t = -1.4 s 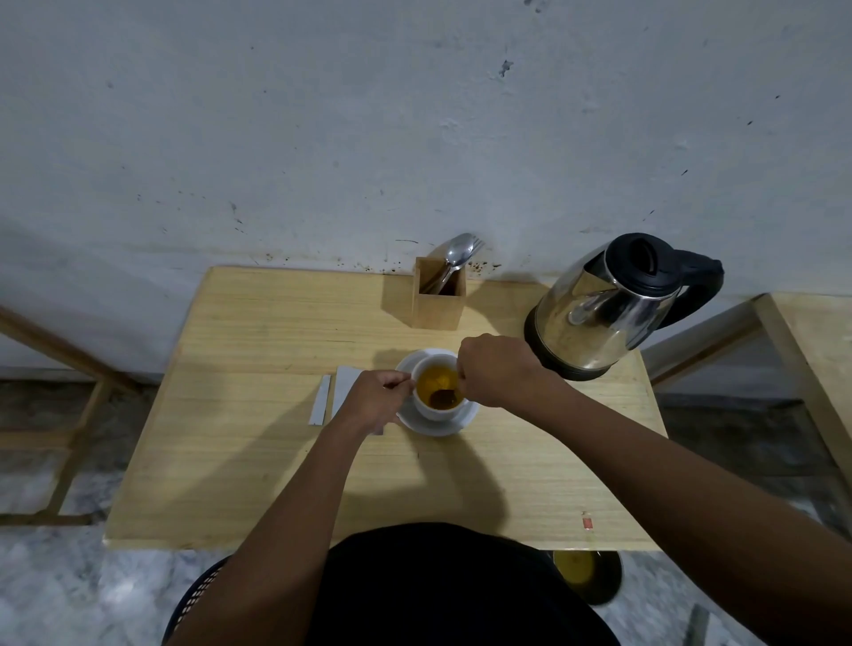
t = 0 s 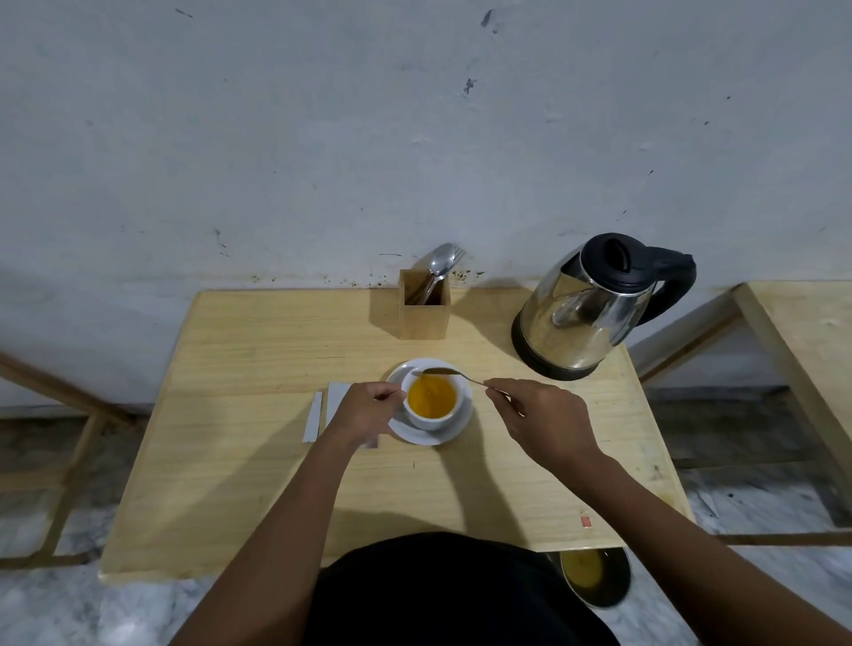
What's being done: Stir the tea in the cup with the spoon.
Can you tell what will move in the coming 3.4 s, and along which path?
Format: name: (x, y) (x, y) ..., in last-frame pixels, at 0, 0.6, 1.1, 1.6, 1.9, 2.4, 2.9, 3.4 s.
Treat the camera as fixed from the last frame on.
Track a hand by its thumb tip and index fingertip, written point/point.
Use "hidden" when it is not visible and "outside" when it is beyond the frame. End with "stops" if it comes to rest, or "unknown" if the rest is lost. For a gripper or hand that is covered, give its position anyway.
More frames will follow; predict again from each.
metal teaspoon: (473, 381) (485, 386) (487, 390) (503, 396) (514, 407) (503, 403) (493, 407) (496, 408)
right hand: (493, 393)/(486, 385) (503, 403)/(499, 392) (504, 406)/(501, 397) (526, 410)/(514, 418) (532, 422)/(524, 420) (509, 414)/(510, 422) (499, 418)/(498, 429) (503, 423)/(505, 427)

